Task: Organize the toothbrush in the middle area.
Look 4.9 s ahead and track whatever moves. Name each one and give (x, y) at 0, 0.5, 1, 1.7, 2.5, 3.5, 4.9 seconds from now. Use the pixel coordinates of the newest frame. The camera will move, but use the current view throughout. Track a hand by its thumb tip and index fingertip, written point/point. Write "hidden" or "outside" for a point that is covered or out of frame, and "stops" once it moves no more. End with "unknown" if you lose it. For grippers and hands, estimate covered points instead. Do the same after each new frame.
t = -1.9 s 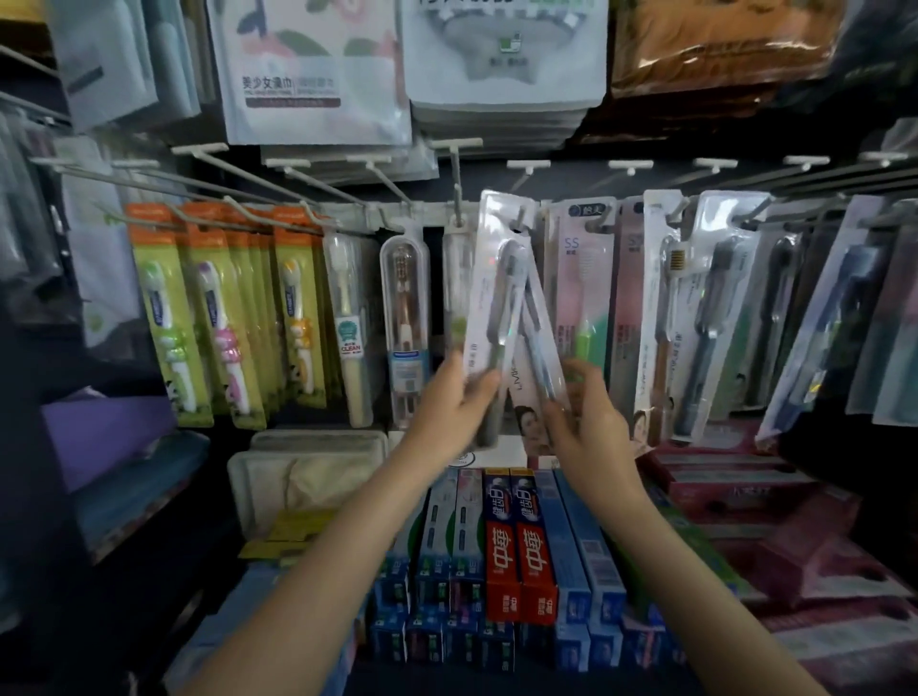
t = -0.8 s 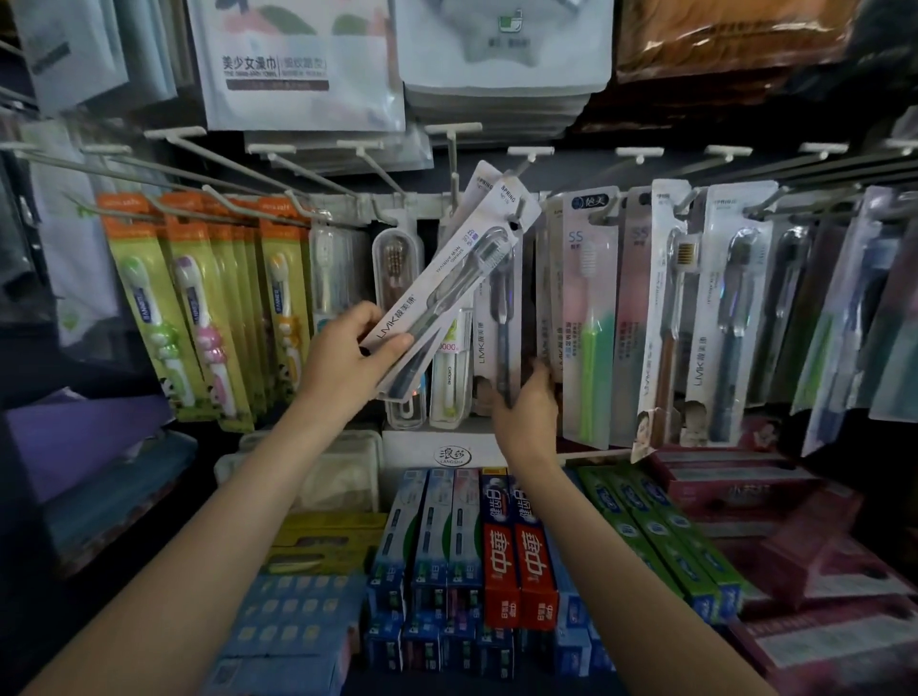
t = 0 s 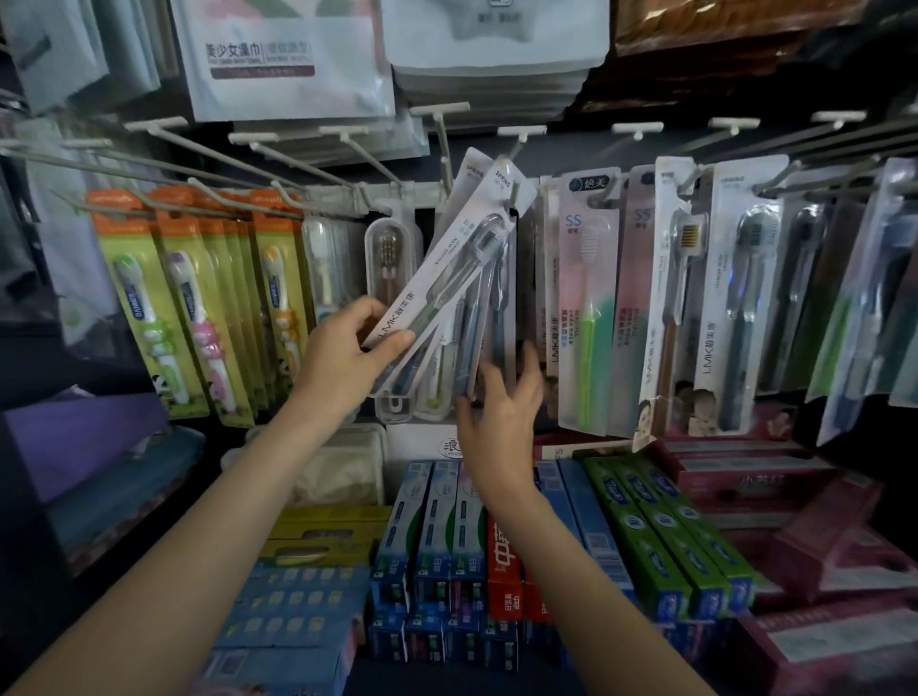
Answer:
white LMK pack with gray-green toothbrush: (445, 276) (445, 272) (451, 273) (446, 274) (466, 285) (482, 298) (520, 310)
white LMK pack with blue toothbrush: (436, 313) (432, 313) (439, 313) (430, 316) (453, 336) hidden (416, 451)
purple toothbrush in clear case: hidden (505, 309) (505, 309) (509, 317) (525, 308) (519, 314) hidden
left hand: (410, 330)/(399, 327) (407, 329)/(397, 327) (413, 331)/(402, 330) (407, 328)/(397, 324) (431, 339)/(424, 329) (485, 410)/(441, 361) (429, 504)/(423, 459)
right hand: (465, 399)/(474, 367) (456, 406)/(479, 344) (503, 362)/(494, 347) (490, 360)/(504, 346) (518, 357)/(538, 343) (499, 376)/(542, 324) (495, 531)/(506, 511)

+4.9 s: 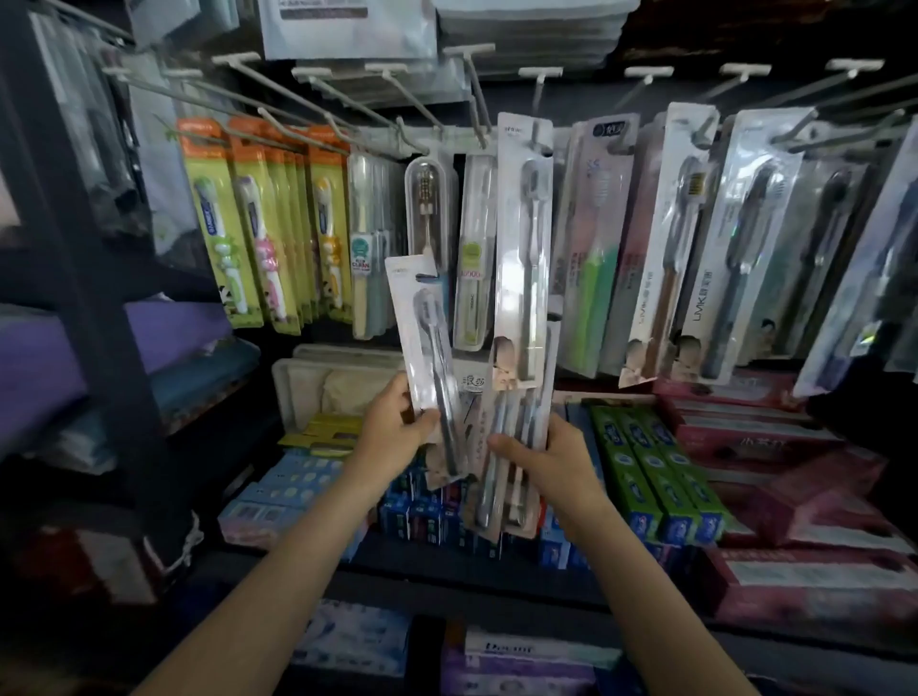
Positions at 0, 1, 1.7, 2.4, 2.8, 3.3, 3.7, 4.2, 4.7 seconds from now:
white LMK pack with blue toothbrush: (430, 366) (612, 414) (392, 235) (404, 244) (406, 249) (384, 241) (437, 250) (495, 282) (528, 253)
white LMK pack with blue toothbrush: (496, 452) (611, 481) (470, 296) (449, 322) (457, 318) (442, 312) (486, 326) (620, 300) (629, 273)
white LMK pack with blue toothbrush: (535, 423) (681, 478) (668, 354) (621, 278) (623, 275) (628, 265) (607, 252) (607, 252) hidden
left hand: (437, 411)/(436, 374) (581, 456)/(577, 431) (469, 301)/(447, 263) (446, 325)/(442, 290) (448, 321)/(443, 285) (436, 314)/(434, 283) (475, 330)/(474, 295) (493, 289)/(499, 299) (523, 276)/(533, 286)
right hand: (490, 438)/(500, 422) (620, 524)/(609, 481) (640, 371)/(654, 400) (595, 241)/(598, 256) (609, 236)/(647, 226) (617, 234)/(635, 249) (645, 267)/(669, 257) (608, 243)/(606, 225) (620, 214)/(613, 249)

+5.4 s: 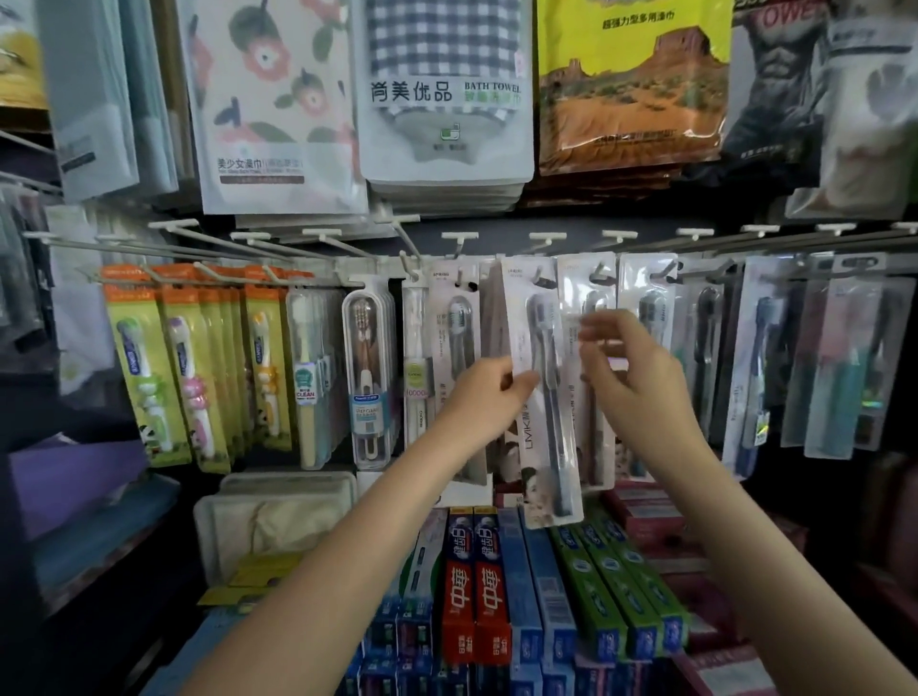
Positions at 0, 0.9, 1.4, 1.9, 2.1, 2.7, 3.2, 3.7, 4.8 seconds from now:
white LMK pack with gray-green toothbrush: (458, 344) (448, 347) (413, 320) (412, 325) (413, 324) (410, 327) (423, 355) (422, 361) (433, 363)
white LMK pack with blue toothbrush: (545, 390) (524, 365) stops
purple toothbrush in clear case: hidden hidden (447, 357) (424, 359) (435, 356) (462, 355) (459, 370) (460, 372) (475, 432)
left hand: (537, 367)/(521, 397) (461, 387)/(425, 348) (392, 361)/(375, 345) (391, 366)/(374, 315) (387, 376)/(383, 311) (384, 373)/(378, 307) (420, 390)/(398, 327) (432, 391)/(399, 335) (443, 400)/(410, 351)
right hand: (584, 338)/(575, 317) (530, 392)/(516, 368) (443, 406)/(481, 362) (424, 407)/(466, 353) (442, 407)/(474, 346) (490, 412)/(497, 337) (454, 410)/(481, 350) (447, 412)/(478, 353) (449, 498)/(470, 459)

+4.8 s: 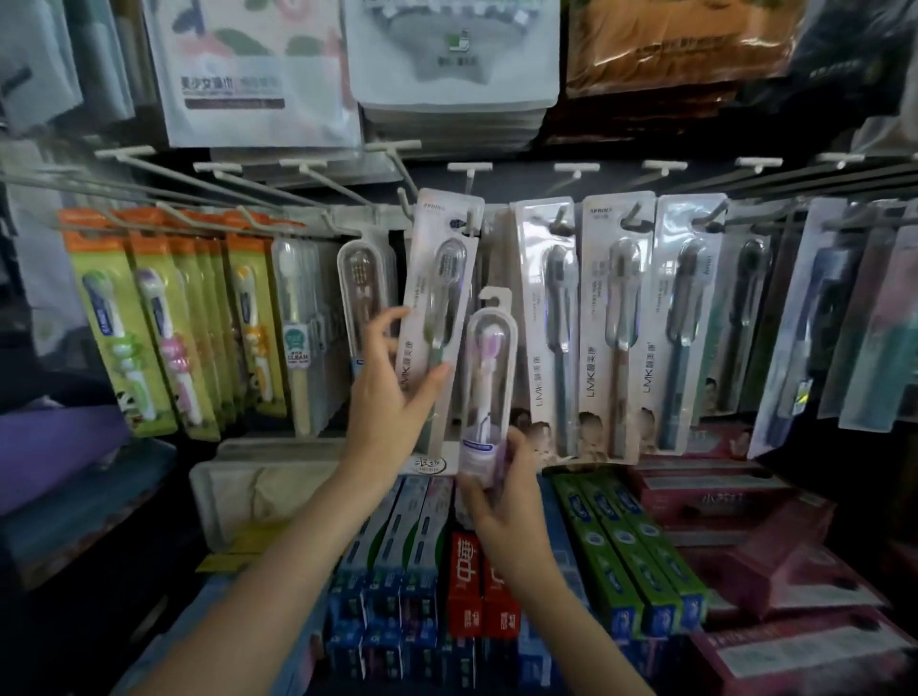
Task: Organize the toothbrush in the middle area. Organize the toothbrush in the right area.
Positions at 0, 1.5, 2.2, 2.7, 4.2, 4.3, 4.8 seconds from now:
white LMK pack with gray-green toothbrush: (438, 323) (459, 320) (459, 320) (553, 353) (758, 343) (764, 341) (765, 330)
purple toothbrush in clear case: (486, 402) (377, 351) (355, 335) stops
left hand: (449, 364)/(412, 310) (284, 358)/(263, 306) (324, 352)/(322, 302) (367, 367)/(367, 314) (539, 351)/(520, 276) (538, 353)/(517, 280) (537, 352)/(525, 274)
right hand: (455, 470)/(479, 429) (372, 402)/(392, 311) (446, 351)/(493, 271) (545, 345)/(480, 301) (768, 325)/(767, 290) (775, 318)/(771, 282) (772, 303)/(769, 273)

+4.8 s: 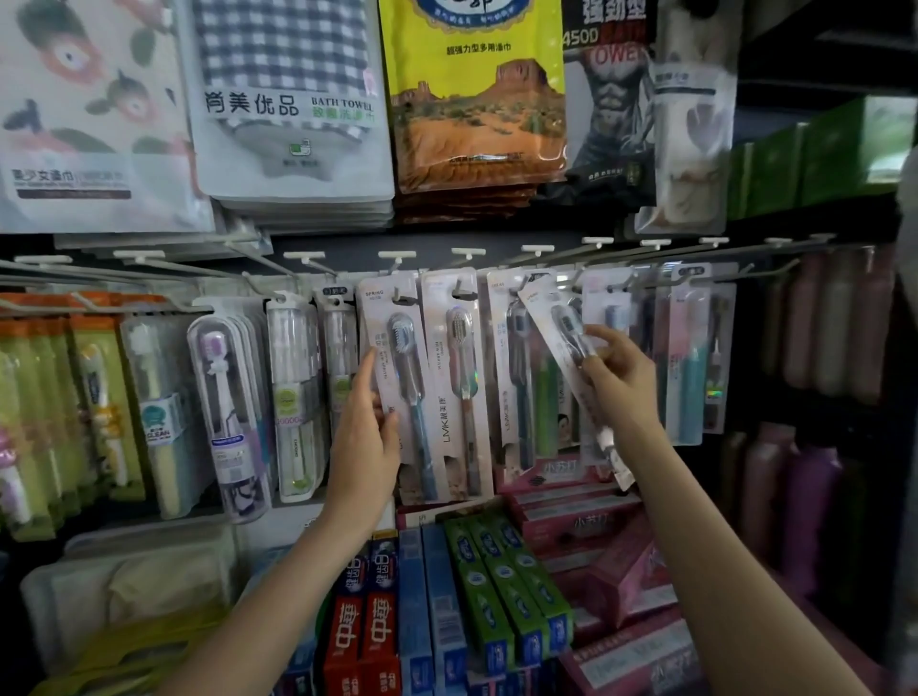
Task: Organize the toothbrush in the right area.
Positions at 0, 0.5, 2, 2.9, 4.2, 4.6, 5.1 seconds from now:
white LMK pack with gray-green toothbrush: (578, 373) (583, 376) (557, 361) stops
clear toothbrush case with green label: (341, 373) (341, 373) (325, 400) (282, 401) (293, 398) (271, 397) (273, 376)
left hand: (397, 408)/(374, 340) (398, 409)/(374, 341) (252, 449)/(272, 393) (203, 463)/(238, 415) (216, 498)/(239, 426) (214, 478)/(223, 420) (262, 448)/(281, 417)
right hand: (581, 351)/(576, 327) (584, 355)/(586, 323) (298, 419)/(323, 386) (259, 423)/(287, 350) (282, 469)/(312, 422) (260, 484)/(275, 434) (351, 439)/(366, 408)

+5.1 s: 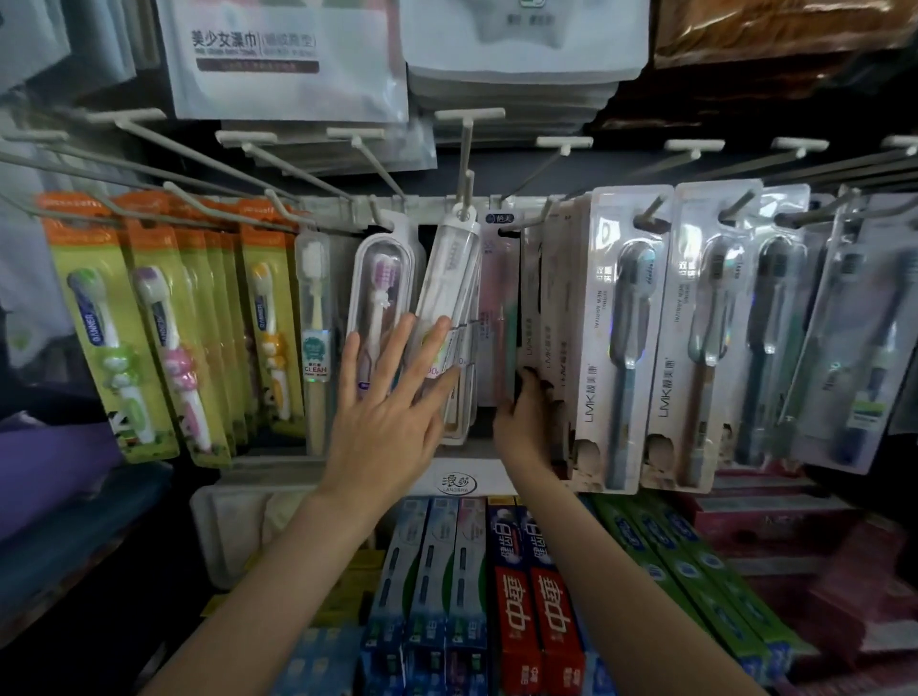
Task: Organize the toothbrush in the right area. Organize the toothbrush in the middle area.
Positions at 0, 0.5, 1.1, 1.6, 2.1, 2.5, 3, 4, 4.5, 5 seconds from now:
pink and teal toothbrush pack: (498, 309) (496, 320) (511, 334) (564, 372) (807, 436) outside outside outside outside outside
left hand: (434, 398)/(448, 364) (429, 395)/(443, 359) (417, 412)/(435, 372) (401, 427)/(436, 381) (432, 409)/(454, 362) (618, 365)/(593, 295) (888, 335)/(902, 238) (859, 276)/outside (627, 339)/(584, 291) (594, 393)/(590, 380)
right hand: (506, 395)/(520, 361) (483, 408)/(499, 397) (497, 392)/(512, 355) (546, 410)/(560, 354) (759, 467)/(755, 437) (873, 521)/(866, 481) (886, 472)/(902, 440) outside (734, 386)/(756, 339) (623, 456)/(642, 373)

